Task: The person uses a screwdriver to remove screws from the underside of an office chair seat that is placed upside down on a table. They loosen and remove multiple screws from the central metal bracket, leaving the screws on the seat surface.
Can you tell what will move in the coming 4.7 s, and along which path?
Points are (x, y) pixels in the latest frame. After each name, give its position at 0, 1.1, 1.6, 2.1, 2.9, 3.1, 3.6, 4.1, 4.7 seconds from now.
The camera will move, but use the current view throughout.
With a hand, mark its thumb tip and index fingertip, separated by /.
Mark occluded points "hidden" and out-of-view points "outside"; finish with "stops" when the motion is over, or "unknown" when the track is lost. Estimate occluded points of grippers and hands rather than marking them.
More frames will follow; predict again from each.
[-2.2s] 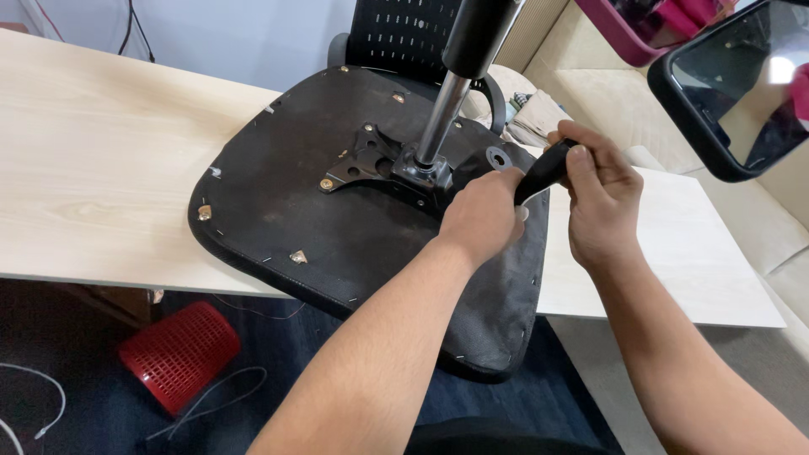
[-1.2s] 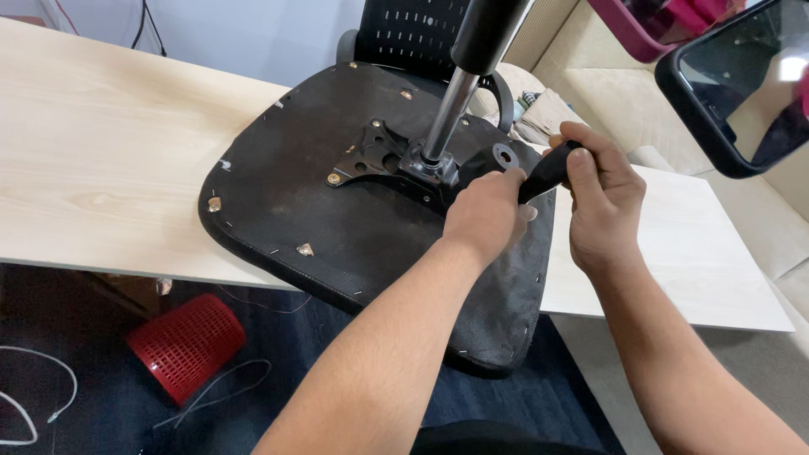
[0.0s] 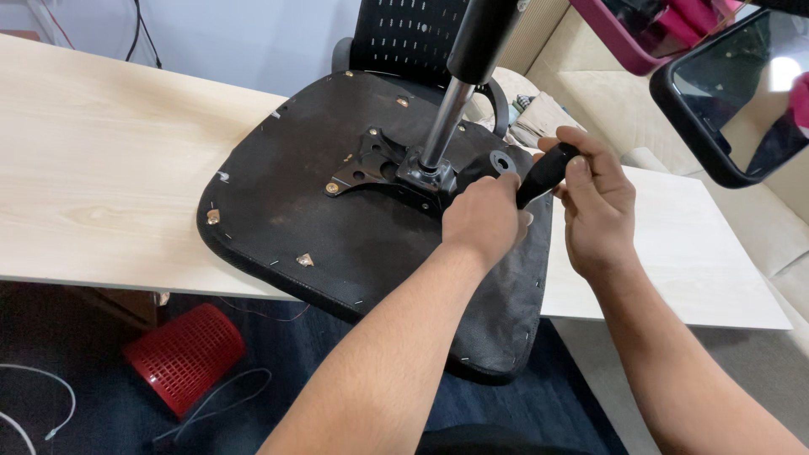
right hand: (578, 159)/(562, 136) (585, 163)/(570, 143) (586, 166)/(575, 141) (574, 162)/(561, 141) (594, 164)/(566, 147) (587, 160)/(560, 145) (582, 162)/(566, 143) (586, 170)/(554, 156) (569, 163)/(559, 143)

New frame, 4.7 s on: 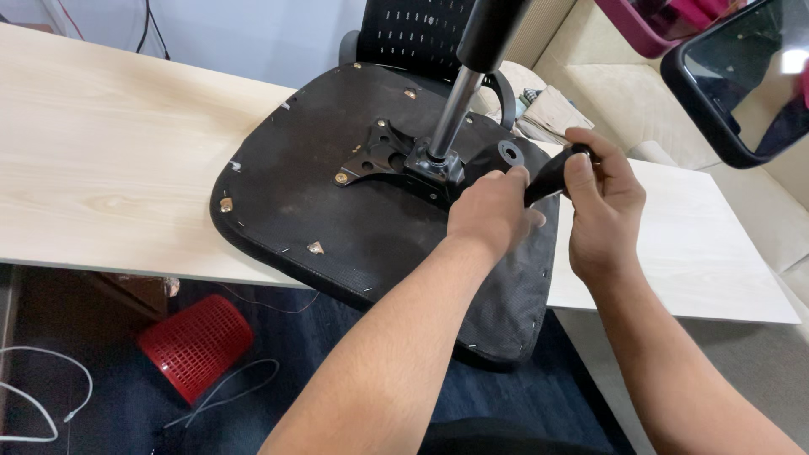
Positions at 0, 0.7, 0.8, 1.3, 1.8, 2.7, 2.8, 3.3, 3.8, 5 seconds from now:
left hand: (534, 220)/(520, 198) (539, 210)/(533, 186) (540, 209)/(528, 191) (534, 214)/(525, 192) (535, 213)/(524, 185) (537, 211)/(531, 195) (535, 211)/(526, 194) (538, 218)/(526, 200) stops
right hand: (576, 152)/(567, 133) (586, 154)/(576, 131) (588, 152)/(576, 131) (583, 158)/(572, 132) (588, 152)/(572, 126) (607, 146)/(581, 132) (610, 149)/(577, 135) (607, 142)/(579, 131) (610, 123)/(578, 155) (572, 131)/(552, 117)

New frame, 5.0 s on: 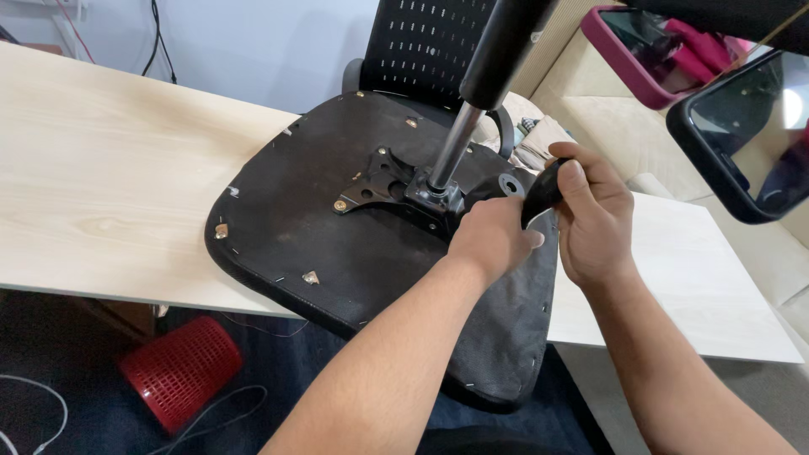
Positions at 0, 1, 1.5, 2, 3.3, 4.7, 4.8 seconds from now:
right hand: (572, 160)/(553, 144) (575, 170)/(565, 150) (576, 179)/(567, 158) (580, 175)/(573, 156) (594, 180)/(584, 158) stops

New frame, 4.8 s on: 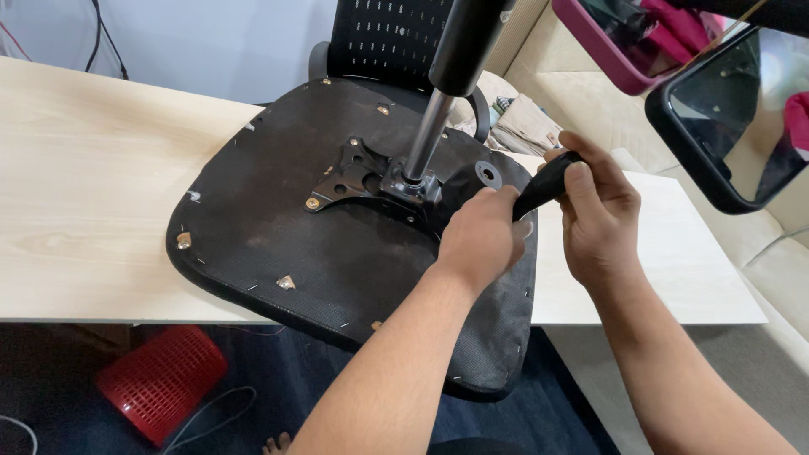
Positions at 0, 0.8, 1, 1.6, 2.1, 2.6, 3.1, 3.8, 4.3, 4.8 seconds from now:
right hand: (575, 164)/(564, 140) (572, 168)/(556, 143) (567, 167)/(556, 142) (577, 166)/(563, 149) (566, 158)/(550, 137) (565, 168)/(556, 147) (562, 180)/(553, 154) (565, 175)/(563, 150) (568, 174)/(564, 152) (571, 179)/(561, 156)

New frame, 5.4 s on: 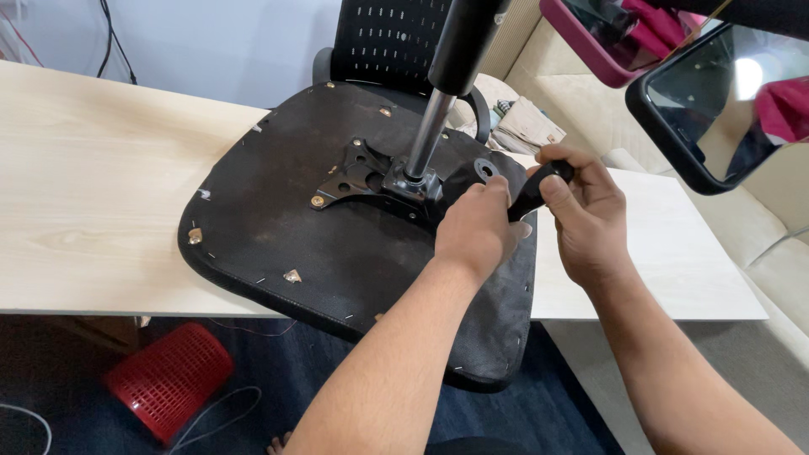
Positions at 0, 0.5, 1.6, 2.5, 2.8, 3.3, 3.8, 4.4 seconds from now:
black-handled screwdriver: (522, 203) (537, 206) (541, 222) (545, 230) (551, 232) (528, 251) (526, 256) (535, 228)
left hand: (525, 229)/(505, 203) (474, 264)/(478, 254) (454, 253)/(452, 248) (407, 251)/(410, 231) (359, 237)/(357, 211) (261, 226)/(180, 215) (260, 230)/(163, 216) (260, 231)/(172, 217)
right hand: (547, 177)/(547, 152) (566, 183)/(588, 145) (576, 200)/(606, 173) (584, 211)/(616, 197) (602, 213)/(626, 207) (579, 249)/(563, 254) (567, 256)/(559, 262) (587, 217)/(597, 222)

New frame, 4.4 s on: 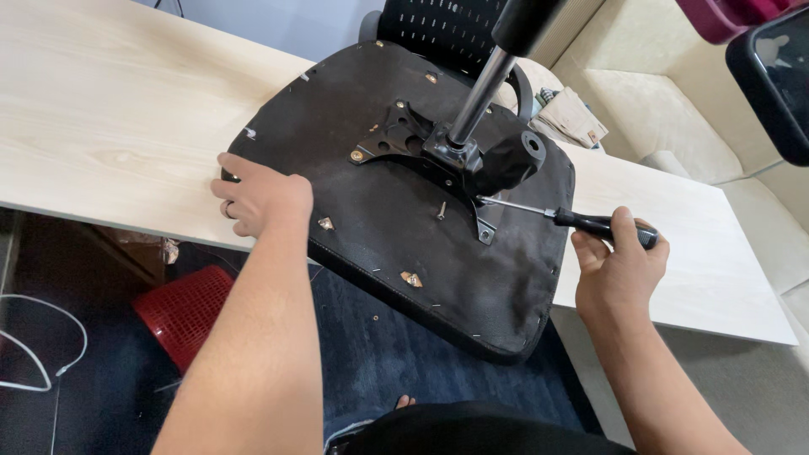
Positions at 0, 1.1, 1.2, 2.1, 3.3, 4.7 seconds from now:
black-handled screwdriver: (569, 219) (534, 225) (534, 226) (543, 217) (522, 200) (530, 244)
black office chair seat with gas column: (404, 190) (404, 190) (404, 190) (404, 190) (409, 186) (415, 175)
left hand: (297, 186)/(217, 160) (392, 239)/(321, 230) (398, 237)/(318, 259) (366, 233)/(277, 236) (387, 236)/(303, 217) (335, 189)/(314, 154)
right hand: (626, 212)/(635, 220) (584, 212)/(578, 221) (586, 212)/(576, 221) (594, 202)/(581, 210) (563, 172)/(548, 190) (576, 231)/(561, 247)

